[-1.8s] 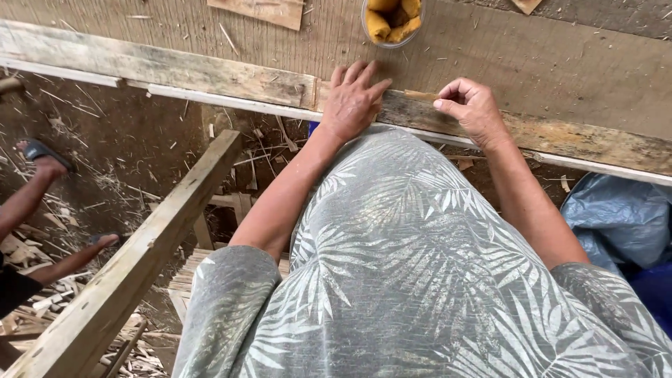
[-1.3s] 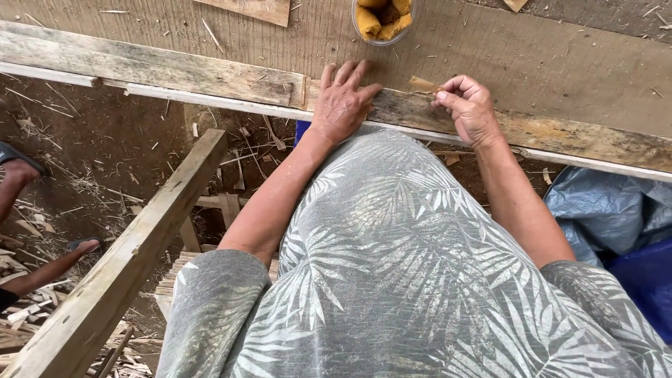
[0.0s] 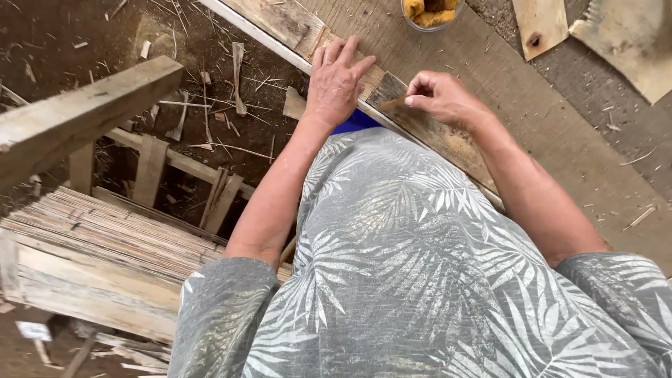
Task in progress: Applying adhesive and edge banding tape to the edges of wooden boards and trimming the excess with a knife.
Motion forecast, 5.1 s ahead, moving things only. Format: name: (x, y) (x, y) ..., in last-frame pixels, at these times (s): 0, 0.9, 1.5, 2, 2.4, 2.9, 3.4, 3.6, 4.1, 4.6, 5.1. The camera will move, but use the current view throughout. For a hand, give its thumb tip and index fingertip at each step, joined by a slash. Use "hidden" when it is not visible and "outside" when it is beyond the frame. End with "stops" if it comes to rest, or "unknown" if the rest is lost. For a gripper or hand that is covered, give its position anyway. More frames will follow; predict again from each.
short brown tape strip: (393, 104) (383, 94) (375, 94) (373, 91) (371, 87) stops
left hand: (357, 85)/(374, 56) (373, 87)/(388, 76) (361, 91)/(371, 60) (367, 99)/(371, 59) (364, 96)/(369, 56) (361, 95)/(367, 56) (361, 96)/(367, 56) (361, 94)/(366, 57) (366, 90)/(366, 55) (358, 90)/(367, 58) (358, 81)/(367, 59)
right hand: (410, 99)/(413, 100) (400, 93)/(404, 90) (390, 86)/(392, 89) (384, 85)/(387, 87) (384, 83)/(387, 84) (382, 79)/(387, 79) (381, 78)/(389, 70) (379, 79)/(397, 64) (377, 105)/(365, 90) (397, 95)/(384, 73) (372, 112)/(361, 100)

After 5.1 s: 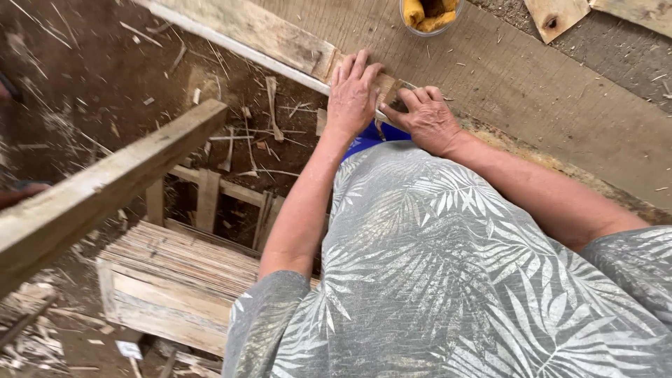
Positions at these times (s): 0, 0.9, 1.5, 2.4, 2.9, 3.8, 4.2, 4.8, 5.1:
red utility knife: hidden outside outside outside outside outside (390, 3) (487, 67) (486, 60)
left hand: (376, 89)/(382, 68) (383, 105)/(395, 86) (395, 105)/(391, 79) (381, 137)/(388, 107) (322, 140)/(342, 125) outside (396, 49)/(389, 54) (362, 17)/(358, 7) outside
right hand: (392, 116)/(380, 106) (406, 111)/(397, 98) (474, 135)/(482, 111) (457, 154)/(481, 136) (452, 151)/(468, 132) (455, 133)/(459, 122) (434, 91)/(440, 73) (467, 72)/(473, 71) (464, 72)/(475, 76)

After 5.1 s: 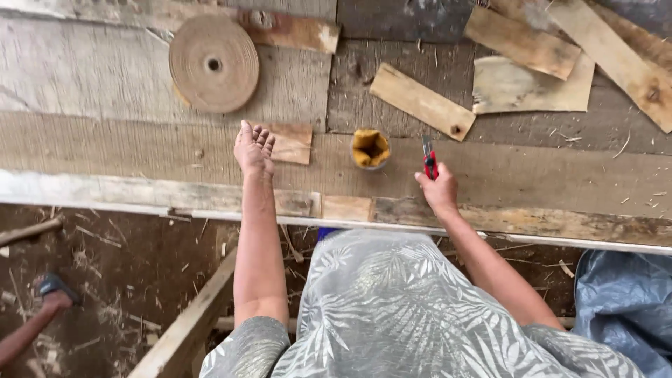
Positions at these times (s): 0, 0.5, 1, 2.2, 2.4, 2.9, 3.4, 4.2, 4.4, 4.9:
red utility knife: (429, 163) (433, 165) (434, 170) (453, 172) (470, 167) (333, 150) (275, 102) (231, 93) stops
short perforated brown tape strip: hidden hidden hidden hidden hidden hidden (225, 95) (206, 88) (198, 89) (203, 81)
left hand: (243, 121)/(248, 125) (226, 103)/(242, 105) (207, 94)/(221, 104) (231, 124)/(229, 118) (216, 113)/(219, 109) (230, 98)/(230, 89) (224, 95)/(221, 88) (200, 87)/(204, 92) (189, 80)/(193, 82) (204, 86)/(203, 85)
right hand: (419, 174)/(428, 174) (417, 172)/(426, 173) (419, 172)/(428, 172) (434, 171)/(447, 168) (447, 164)/(459, 163) (304, 150)/(310, 144) (248, 104)/(248, 95) (226, 90)/(213, 72) (229, 93)/(214, 74) (224, 90)/(212, 74)

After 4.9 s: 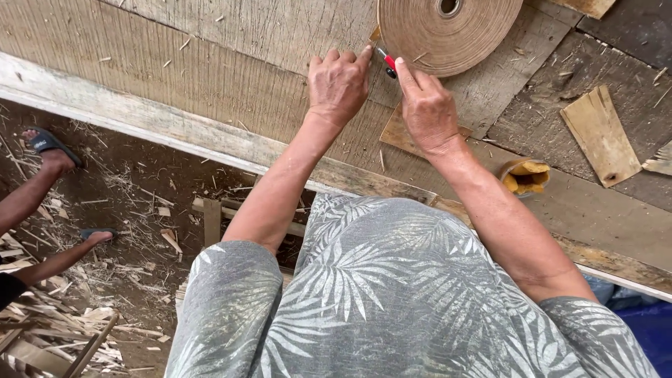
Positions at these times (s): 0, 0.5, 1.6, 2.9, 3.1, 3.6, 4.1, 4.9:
red utility knife: (390, 63) (393, 69) (414, 93) (416, 103) stops
short perforated brown tape strip: (371, 48) (368, 50) (367, 47) (413, 149) (440, 176) (522, 186) hidden hidden
left hand: (374, 61)/(365, 50) (372, 60)/(363, 54) (369, 42)/(361, 45) (392, 152)/(390, 146) (418, 177)/(415, 171) (522, 209)/(515, 201) (518, 180)/(545, 155) (533, 180)/(553, 163)
right hand: (405, 82)/(402, 59) (405, 91)/(405, 69) (419, 109)/(425, 95) (434, 150)/(436, 135) (464, 184)/(463, 178) (539, 190)/(537, 193) (525, 180)/(535, 183) (536, 179)/(542, 184)

